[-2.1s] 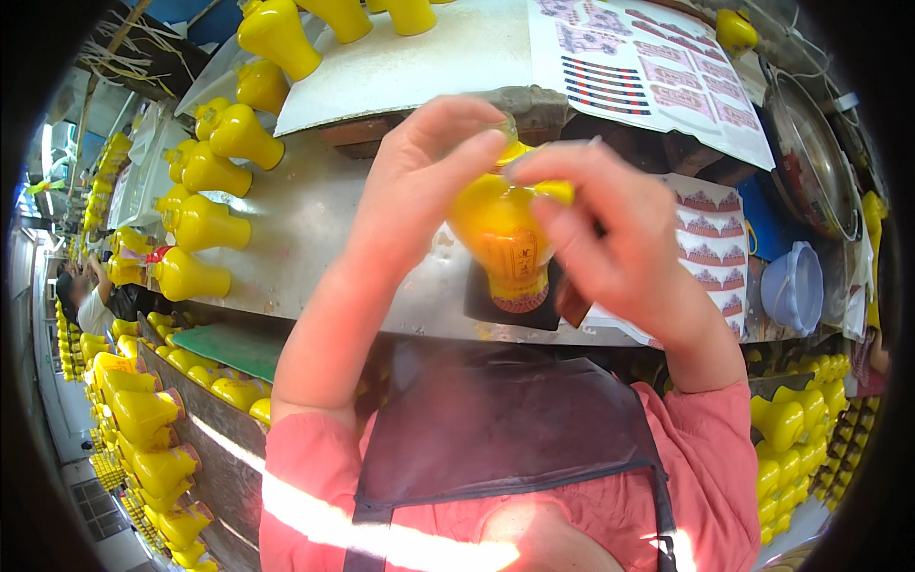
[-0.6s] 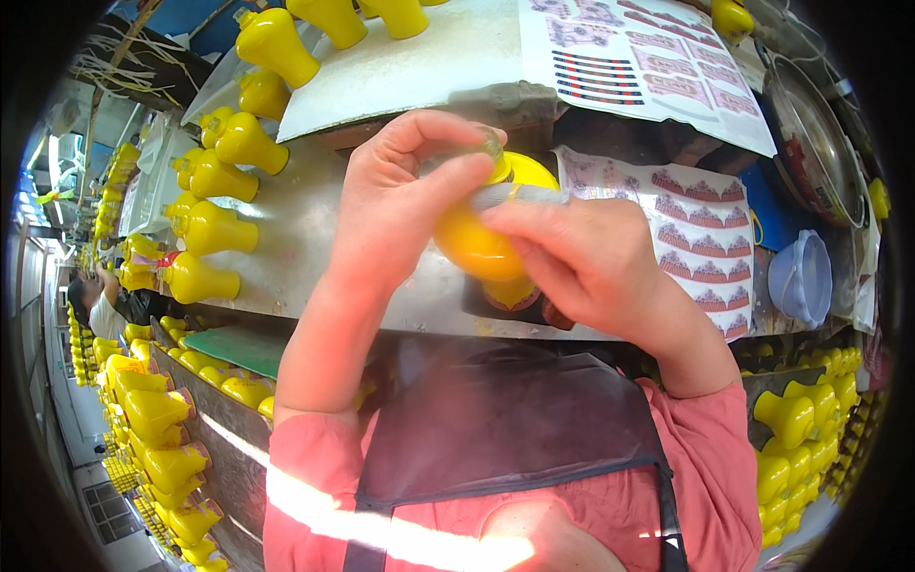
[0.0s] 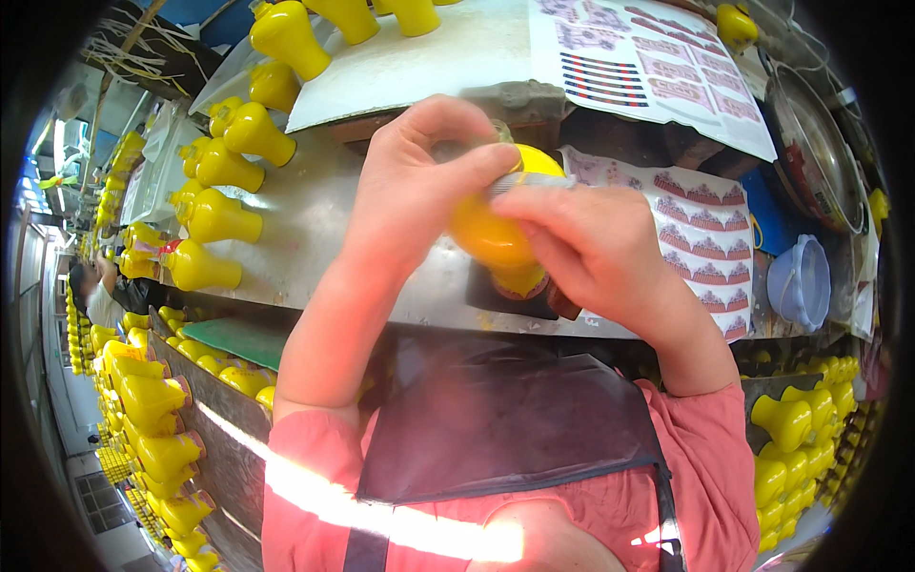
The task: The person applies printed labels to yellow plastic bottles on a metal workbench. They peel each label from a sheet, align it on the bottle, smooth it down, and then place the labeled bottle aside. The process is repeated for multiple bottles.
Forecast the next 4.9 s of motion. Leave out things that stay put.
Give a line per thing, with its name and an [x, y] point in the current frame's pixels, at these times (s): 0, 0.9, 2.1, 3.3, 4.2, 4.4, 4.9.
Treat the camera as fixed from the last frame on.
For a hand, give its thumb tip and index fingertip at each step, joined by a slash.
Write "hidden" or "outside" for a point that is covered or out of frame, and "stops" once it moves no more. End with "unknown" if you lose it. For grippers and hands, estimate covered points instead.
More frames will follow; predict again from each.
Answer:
yellow bottle with printed decals: [508, 222] [511, 232] [510, 213] [195, 518] [195, 510] [193, 501] [182, 503]
flat brown scraper: [562, 302] [559, 328] [585, 273] [520, 130] [503, 71] [520, 81] [548, 144]
left hand: [505, 151]/[493, 139] [506, 179]/[502, 159] [479, 161]/[489, 118] [154, 528]/[167, 536] [163, 517]/[169, 521] [160, 506]/[166, 512] [114, 446]/[109, 445]
right hand: [535, 224]/[511, 202] [542, 248]/[523, 233] [558, 178]/[546, 164] [392, 86]/[381, 101] [429, 45]/[424, 50] [450, 51]/[446, 57] [464, 99]/[465, 113]

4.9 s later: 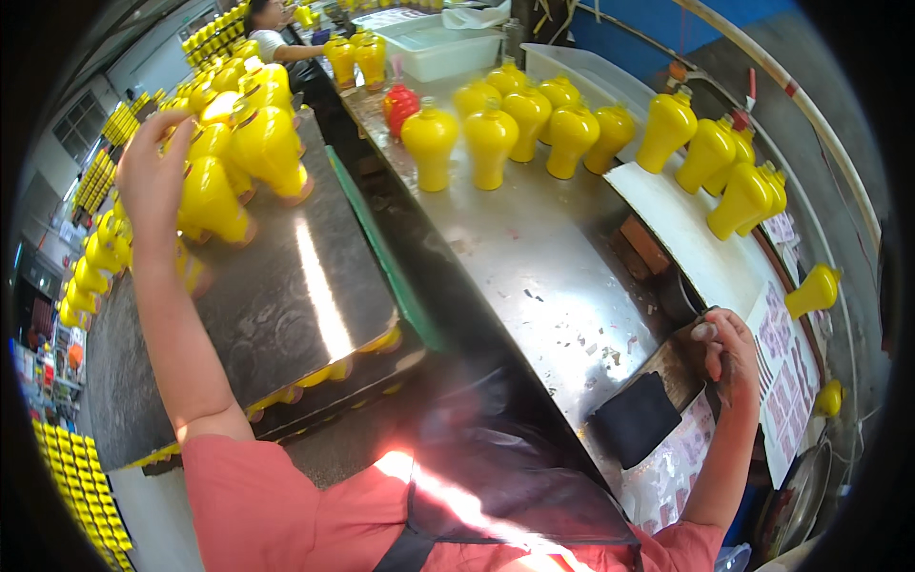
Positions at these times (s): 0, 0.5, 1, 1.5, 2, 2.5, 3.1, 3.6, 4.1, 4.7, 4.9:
yellow bottle: [489, 144] [491, 145] [610, 218] [684, 379] [677, 378] [680, 370] [684, 365] [699, 374] stops
pink patterned label strip: hidden hidden hidden hidden [667, 543] [667, 543] [667, 543] [663, 548] [703, 492] [707, 459] [709, 432]
flat brown scraper: [723, 379] [711, 422] [679, 460] [655, 442] [648, 449] [639, 481] hidden hidden [618, 549] [647, 519] [661, 507]
left hand: [192, 124]/[187, 115] [490, 113]/[491, 99] [589, 153]/[603, 137] [700, 357]/[722, 324] [678, 389]/[679, 356] [667, 390]/[678, 325] [668, 380]/[677, 335] [673, 415]/[695, 385] [669, 495]/[691, 480] [678, 453]/[696, 446] [688, 431]/[701, 424]
right hand: [720, 313]/[709, 317] [706, 374]/[693, 374] [695, 395]/[684, 395] [684, 388]/[701, 376] [678, 400]/[710, 387] [672, 446]/[673, 441] [630, 544]/[644, 540] [625, 545]/[640, 536] [666, 512]/[677, 490] [680, 476]/[692, 460] [664, 461]/[665, 447]

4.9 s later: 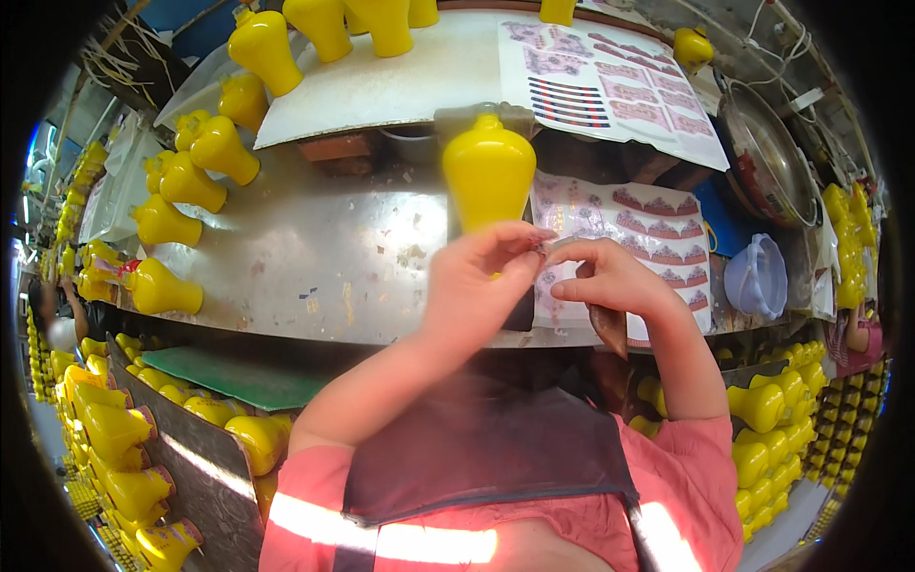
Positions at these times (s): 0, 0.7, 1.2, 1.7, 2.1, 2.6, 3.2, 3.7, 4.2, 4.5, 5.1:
pink patterned label strip: [545, 245] [462, 270] [468, 269] [482, 267] [489, 264] stops
flat brown scraper: [609, 326] [614, 298] [597, 324] [600, 312] [551, 325] [550, 319] [541, 328] [546, 330] [541, 330] [542, 328] [511, 241]
left hand: [532, 257]/[539, 234] [439, 260]/[419, 236] [434, 260]/[411, 226] [438, 266]/[414, 242] [466, 266]/[435, 214] [480, 265]/[453, 215] [483, 271]/[454, 217] [466, 252]/[454, 209] [481, 259]/[459, 211] stops
right hand: [557, 289]/[548, 272] [552, 267]/[546, 254] [546, 281]/[552, 279] [553, 265]/[559, 267] [520, 252]/[542, 184] [518, 253]/[540, 192] [511, 275]/[537, 199] [520, 258]/[532, 204] [510, 266]/[534, 206] [511, 264]/[535, 203] [525, 256]/[520, 223]

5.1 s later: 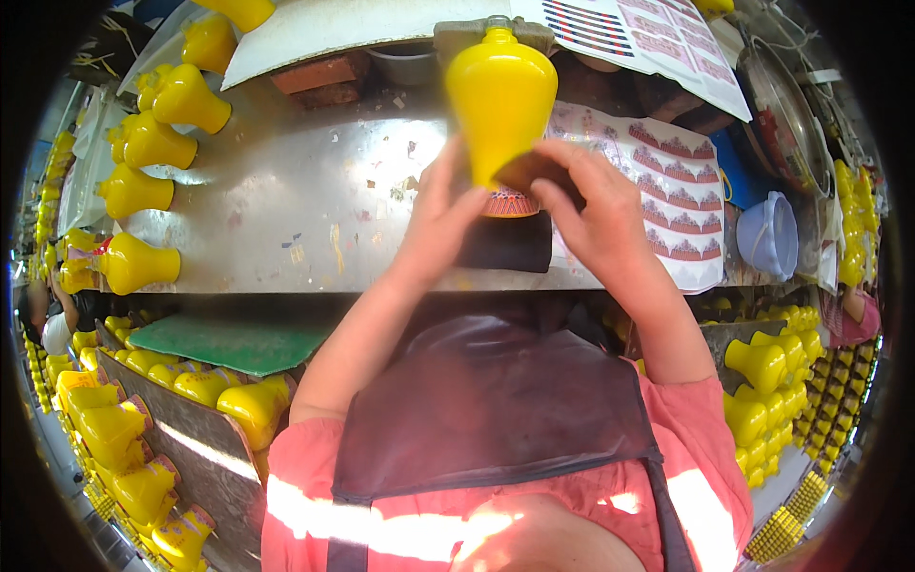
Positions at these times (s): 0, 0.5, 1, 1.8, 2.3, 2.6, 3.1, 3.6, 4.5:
flat brown scraper: [528, 172] [530, 172] [539, 190] [530, 311] [535, 279] [536, 265] [541, 267] [556, 268] [577, 242]
left hand: [479, 191]/[457, 134] [459, 186]/[457, 149] [491, 244]/[478, 188] [500, 247]/[483, 188] [497, 245]/[479, 185] [498, 243]/[473, 184] [506, 234]/[473, 174] [498, 207]/[474, 147] [511, 216]/[479, 126]
right hand: [543, 189]/[540, 151] [549, 181]/[545, 141] [549, 191]/[555, 153] [528, 250]/[540, 179] [522, 209]/[560, 128] [505, 203]/[553, 115] [511, 199]/[562, 115] [515, 208]/[550, 111] [542, 179]/[543, 174]

